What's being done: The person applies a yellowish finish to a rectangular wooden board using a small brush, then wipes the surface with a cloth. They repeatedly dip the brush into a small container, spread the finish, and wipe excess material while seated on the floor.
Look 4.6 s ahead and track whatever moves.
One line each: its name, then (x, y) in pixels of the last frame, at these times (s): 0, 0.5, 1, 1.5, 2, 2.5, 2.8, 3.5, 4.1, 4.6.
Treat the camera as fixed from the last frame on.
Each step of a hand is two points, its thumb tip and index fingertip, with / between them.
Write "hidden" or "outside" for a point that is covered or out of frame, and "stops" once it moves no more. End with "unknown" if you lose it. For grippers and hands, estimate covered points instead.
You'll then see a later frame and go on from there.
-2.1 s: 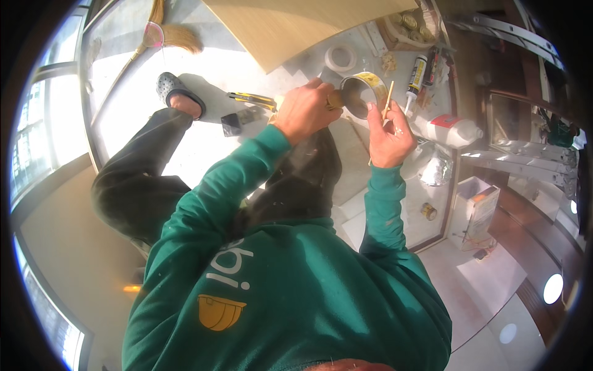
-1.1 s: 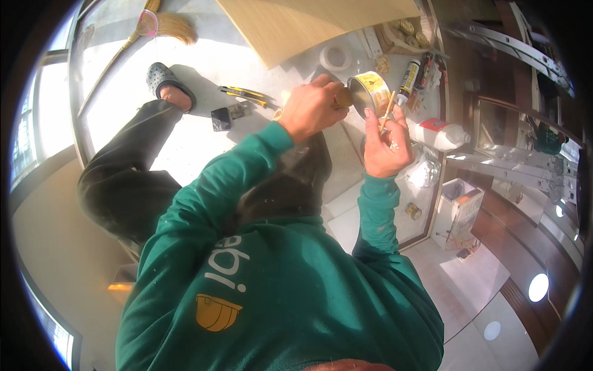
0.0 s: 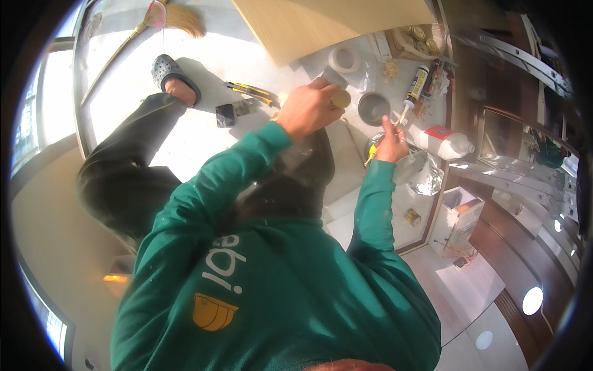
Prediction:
open tin can with yellow label: (373, 109) (350, 111) stops
thin wooden-handled brush: (374, 151) (347, 123) (363, 121) (303, 141) (252, 165) (223, 182) (223, 168) (185, 187) (246, 193) (317, 177)
small round cup of yellow finish: (340, 99) (296, 99) (268, 104) (234, 117) (204, 126) (179, 133) (183, 118) (149, 131) (184, 107) (230, 92)
left hand: (339, 109)/(341, 90) (297, 111)/(295, 88) (263, 123)/(263, 86) (233, 136)/(225, 100) (206, 149)/(194, 115) (182, 156)/(171, 119) (183, 142)/(177, 104) (150, 151)/(136, 111) (179, 127)/(175, 87) (226, 115)/(225, 75)
right hand: (386, 117)/(386, 126) (357, 120)/(352, 124) (398, 114)/(382, 108) (300, 134)/(295, 126) (244, 163)/(238, 151) (221, 184)/(215, 159) (223, 174)/(215, 146) (188, 200)/(178, 170) (250, 195)/(240, 170) (321, 178)/(314, 159)

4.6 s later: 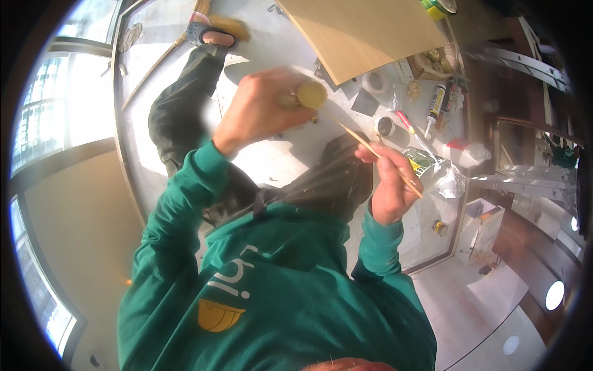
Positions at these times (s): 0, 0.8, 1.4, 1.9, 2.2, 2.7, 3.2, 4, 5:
thin wooden-handled brush: (380, 159) (382, 108) (383, 107) (391, 104) (391, 103) (378, 112) (381, 111) (374, 112) (393, 103)
small round cup of yellow finish: (311, 95) (271, 108) (272, 108) stops
left hand: (307, 112)/(309, 81) (273, 121)/(268, 99) (274, 120)/(269, 100) (276, 119)/(272, 100) (276, 119)/(272, 100) (276, 120)/(272, 99) (276, 116)/(271, 98) stops
right hand: (383, 159)/(378, 145) (394, 115)/(388, 105) (395, 112)/(389, 102) (403, 109)/(397, 100) (404, 109)/(396, 100) (390, 116)/(382, 107) (394, 116)/(387, 106) (386, 115)/(378, 106) (405, 107)/(398, 98)

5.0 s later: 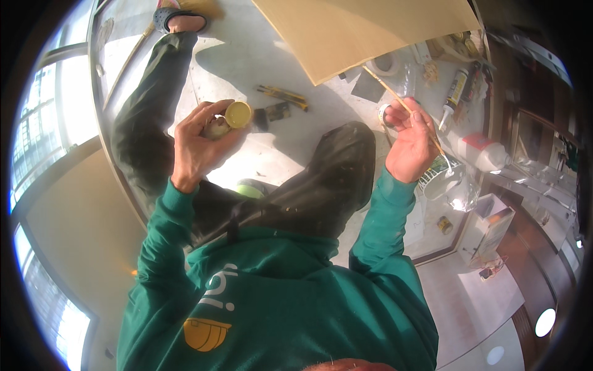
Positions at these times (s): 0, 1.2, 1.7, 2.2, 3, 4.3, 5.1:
thin wooden-handled brush: (402, 105) (416, 105) (403, 110) (427, 141) (428, 216) (443, 98) (445, 88)
small round cup of yellow finish: (238, 115) (255, 115) (255, 116) (294, 121) (370, 145) (319, 135) (323, 130)
crumpled beige cloth: (216, 128) (232, 127) (232, 128) (267, 133) (341, 155) (294, 150) (299, 144)
left hand: (243, 128)/(236, 105) (259, 127)/(255, 106) (259, 128)/(255, 106) (292, 138)/(290, 105) (355, 160)/(371, 127) (315, 152)/(314, 121) (319, 147)/(319, 116)
right hand: (418, 113)/(410, 98) (421, 111)/(420, 95) (412, 114)/(405, 97) (443, 160)/(434, 138) (420, 202)/(424, 192) (453, 104)/(446, 89) (455, 93)/(449, 78)

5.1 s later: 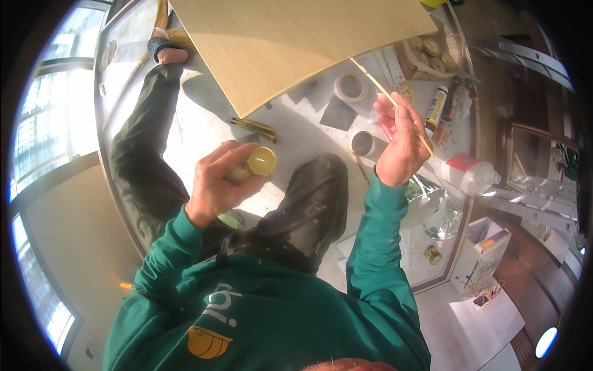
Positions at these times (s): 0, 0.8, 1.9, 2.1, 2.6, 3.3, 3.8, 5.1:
thin wooden-handled brush: (393, 104) (406, 99) (375, 115) (385, 108) (363, 119) (373, 195) (383, 230) (411, 210)
small round cup of yellow finish: (262, 160) (264, 160) (262, 163) (262, 163) (262, 158) (298, 155) (321, 161) (344, 130)
crumpled beige cloth: (239, 173) (240, 173) (240, 175) (240, 175) (240, 170) (273, 164) hidden (314, 137)
left hand: (260, 177)/(257, 147) (262, 177)/(260, 148) (261, 178)/(259, 149) (261, 179)/(259, 151) (261, 175)/(258, 145) (298, 173)/(296, 139) (310, 180)/(318, 145) (333, 151)/(341, 112)
right hand: (404, 108)/(397, 92) (413, 101)/(408, 87) (385, 116)/(379, 100) (394, 111)/(388, 95) (369, 121)/(361, 105) (375, 196)/(360, 185) (367, 220)/(364, 203) (416, 214)/(411, 191)

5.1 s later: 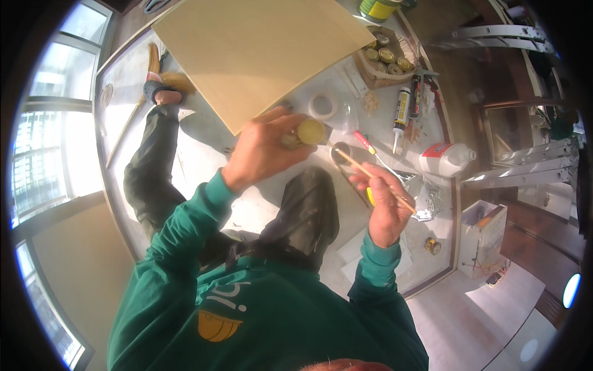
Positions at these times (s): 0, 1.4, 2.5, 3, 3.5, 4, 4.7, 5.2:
thin wooden-handled brush: (372, 178) (378, 86) (391, 78) (401, 69) (399, 70) (383, 83) (364, 94) (369, 93)
small round cup of yellow finish: (310, 132) (277, 156) (276, 153) (275, 151) (274, 152) (273, 155) stops
crumpled beige cloth: (289, 140) (257, 169) (257, 165) (255, 163) (254, 164) (254, 168) stops
left hand: (305, 148)/(305, 119) (276, 173)/(272, 145) (276, 169)/(272, 143) (276, 167)/(272, 142) (275, 168)/(270, 144) (272, 171)/(269, 146) stops
right hand: (377, 180)/(369, 164) (387, 87)/(380, 79) (399, 78)/(393, 72) (409, 70)/(403, 64) (406, 73)/(400, 67) (391, 86)/(384, 79) (371, 94)/(364, 87) (378, 92)/(370, 85)

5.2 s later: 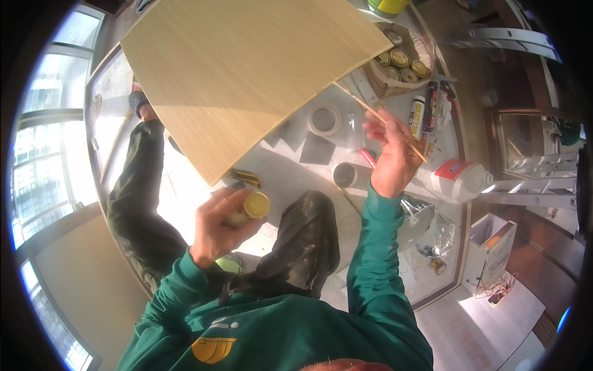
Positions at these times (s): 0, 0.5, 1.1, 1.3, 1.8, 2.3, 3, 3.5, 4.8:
thin wooden-handled brush: (381, 121) (381, 121) (371, 128) (375, 122) (344, 151) (335, 170) (314, 162) (307, 162) hidden
small round cup of yellow finish: (257, 205) (257, 205) (257, 207) (259, 207) (256, 207) (278, 173) (283, 159) (282, 160) hidden
crumpled beige cloth: (236, 219) (237, 219) (237, 220) (239, 221) (236, 221) hidden hidden hidden (322, 170)
left hand: (258, 221)/(252, 192) (258, 220)/(252, 192) (259, 221)/(252, 192) (261, 222)/(253, 193) (258, 222)/(250, 194) (281, 183)/(275, 166) (292, 166)/(277, 157) (281, 176)/(264, 151) (271, 141)/(276, 117)
right hand: (393, 121)/(383, 108) (389, 120)/(380, 107) (382, 128)/(373, 116) (382, 123)/(373, 110) (353, 150)/(344, 136) (349, 171)/(346, 167) (310, 159)/(310, 160) (311, 157)/(307, 162) (349, 143)/(342, 133)

